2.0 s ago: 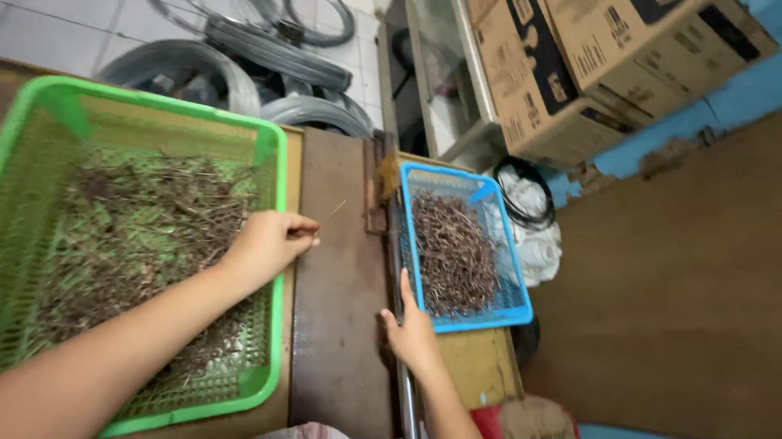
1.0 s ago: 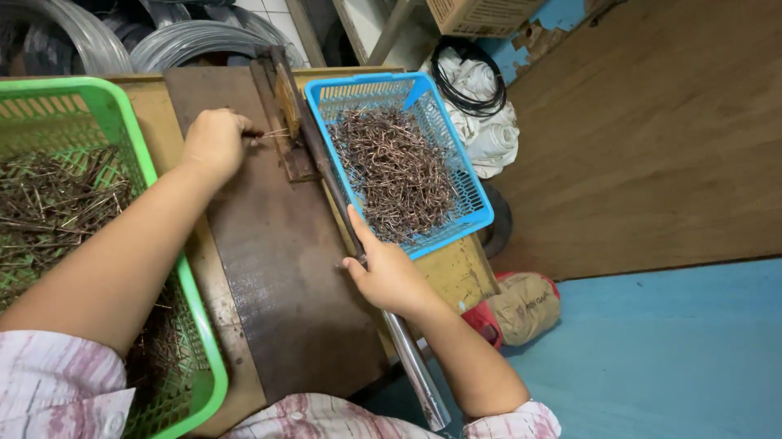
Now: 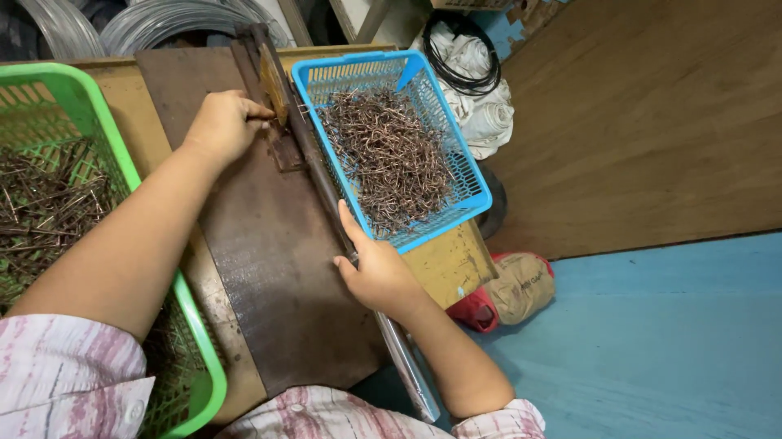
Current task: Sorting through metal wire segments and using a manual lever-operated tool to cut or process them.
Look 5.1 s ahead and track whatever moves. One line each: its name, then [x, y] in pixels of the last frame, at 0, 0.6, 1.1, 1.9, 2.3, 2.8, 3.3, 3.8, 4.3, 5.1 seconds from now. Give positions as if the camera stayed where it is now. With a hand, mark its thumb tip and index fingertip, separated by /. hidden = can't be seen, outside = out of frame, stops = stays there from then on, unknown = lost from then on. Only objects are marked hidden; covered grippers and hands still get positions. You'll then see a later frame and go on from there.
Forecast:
long steel cutter lever: [337, 216] [333, 213] [336, 219] [334, 223] [333, 224] [333, 223] [336, 222] [327, 222] [328, 233] [352, 213]
short copper wire segment: [274, 117] [269, 119] [264, 120] [264, 120] [264, 120] hidden hidden hidden [269, 125] [274, 140]
left hand: [266, 124]/[271, 113] [254, 126]/[259, 100] [388, 196]/[392, 160] [390, 200]/[392, 165] [385, 206]/[390, 168] [391, 210]/[394, 173] [392, 209]/[393, 174] [281, 141]/[267, 103] [263, 126]/[260, 119] [260, 140]/[262, 132]
right hand: [339, 264]/[340, 202] [338, 260]/[337, 201] [332, 256]/[345, 234] [332, 262]/[349, 238] [336, 259]/[348, 248] [341, 259]/[349, 250] [340, 258]/[347, 242] [330, 269]/[332, 214] [332, 274]/[331, 217] [353, 259]/[344, 190]

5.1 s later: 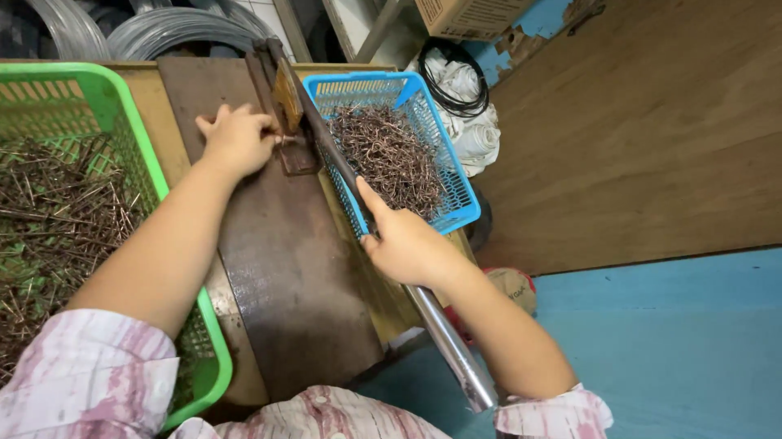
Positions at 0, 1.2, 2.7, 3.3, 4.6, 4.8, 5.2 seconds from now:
long steel cutter lever: [363, 202] [337, 219] stops
handful of copper wire segments: hidden hidden [62, 236] [88, 230] [43, 215] [31, 205] [16, 218]
left hand: [272, 140]/[274, 132] [219, 178]/[202, 186] [155, 234]/[59, 195] [156, 255]/[121, 216] [52, 209]/[28, 186] [16, 181]/outside outside
right hand: [363, 243]/[357, 182] [343, 263]/[342, 210] [339, 249]/[347, 198] stops

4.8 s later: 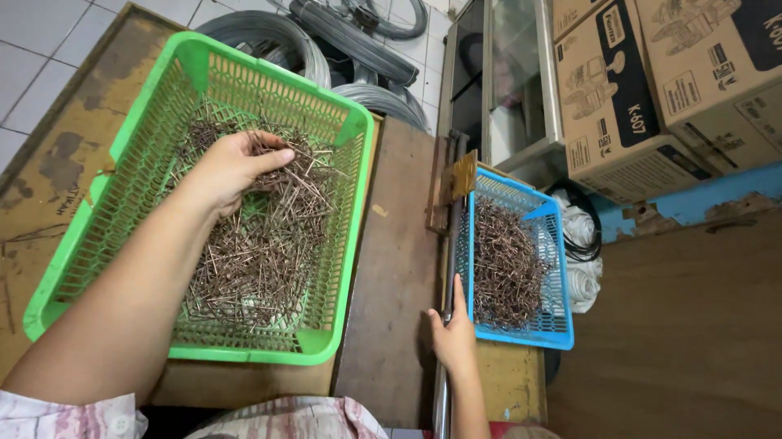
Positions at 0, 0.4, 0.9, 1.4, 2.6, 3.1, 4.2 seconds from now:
handful of copper wire segments: [283, 173] [282, 177] [286, 176] [288, 216] [285, 178] [297, 181] [299, 177]
left hand: [291, 156]/[281, 145] [285, 158]/[289, 148] [296, 269]/[295, 189] [282, 317]/[307, 227] [292, 167]/[289, 151] [301, 168]/[305, 164] [324, 226]/[329, 217]

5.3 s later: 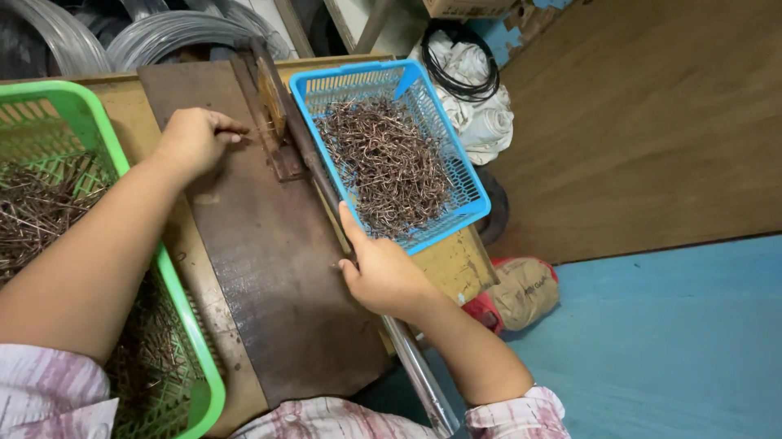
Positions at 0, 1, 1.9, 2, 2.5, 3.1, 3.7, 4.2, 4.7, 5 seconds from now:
long steel cutter lever: [342, 222] [328, 216] [335, 225] [335, 227] [338, 229] [333, 229] [338, 226] [327, 225] stops
short copper wire segment: [249, 133] [271, 126] [264, 128] [264, 128] [264, 128] hidden hidden hidden [267, 124] [264, 127]
left hand: [240, 137]/[246, 128] [262, 128]/[268, 120] [383, 213]/[387, 175] [383, 213]/[388, 175] [380, 216]/[387, 183] [379, 218]/[388, 182] [382, 216]/[390, 178] [292, 128]/[266, 95] [268, 122]/[262, 122] [261, 127]/[259, 125]
right hand: [344, 267]/[344, 206] [335, 265]/[334, 208] [327, 263]/[345, 261] [325, 265]/[346, 261] [335, 261]/[346, 269] [326, 257]/[346, 268] [326, 256]/[344, 266] [326, 264]/[335, 211] [324, 267]/[327, 211] [324, 269]/[328, 211]

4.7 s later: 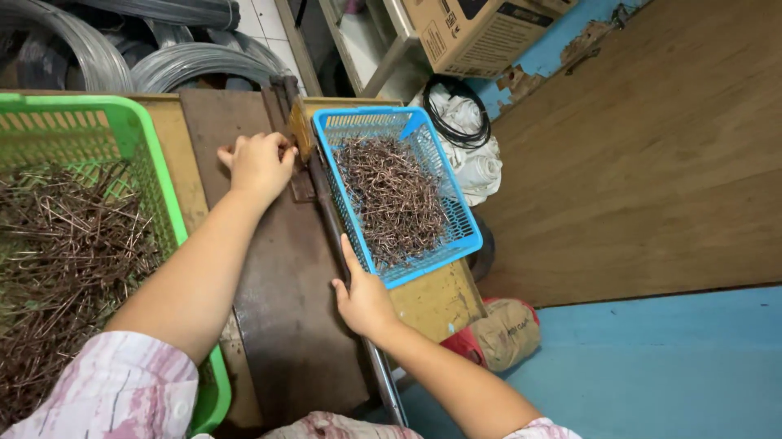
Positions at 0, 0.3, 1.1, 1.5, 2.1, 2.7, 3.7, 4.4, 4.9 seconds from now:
long steel cutter lever: [338, 250] [339, 249] [364, 231] [352, 240] [346, 243] [345, 243] [348, 242] [351, 245] [353, 249]
short copper wire segment: [298, 154] [296, 156] [299, 181] [321, 180] [301, 181] hidden hidden hidden hidden
left hand: [292, 152]/[287, 151] [286, 155]/[284, 153] [288, 181]/[289, 178] [300, 195]/[300, 187] [272, 185]/[250, 184] [283, 169]/[207, 93] [187, 244]/[90, 206] [149, 261]/[119, 225] [155, 248]/[118, 222]
right hand: [336, 287]/[343, 235] [336, 288]/[345, 235] [362, 270]/[366, 205] [346, 287]/[359, 230] [341, 283]/[357, 234] [340, 283]/[356, 235] [343, 273]/[357, 230] stops

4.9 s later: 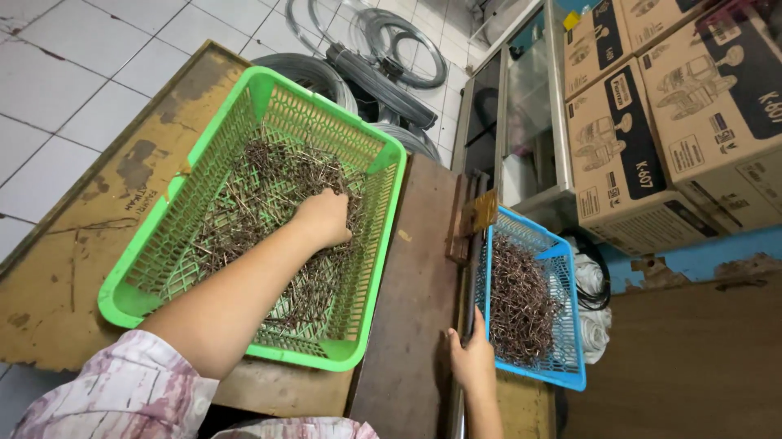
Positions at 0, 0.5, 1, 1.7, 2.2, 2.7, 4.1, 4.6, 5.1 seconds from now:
handful of copper wire segments: [335, 202] [336, 202] [329, 208] [331, 196] [337, 204] [345, 204] [347, 227] stops
left hand: [352, 235]/[340, 208] [345, 212]/[343, 200] [357, 195]/[343, 191] [347, 175]/[346, 173] [354, 203]/[355, 181] [353, 206]/[353, 199] [367, 230]/[361, 227] [363, 231]/[366, 228] [364, 238]/[362, 225]

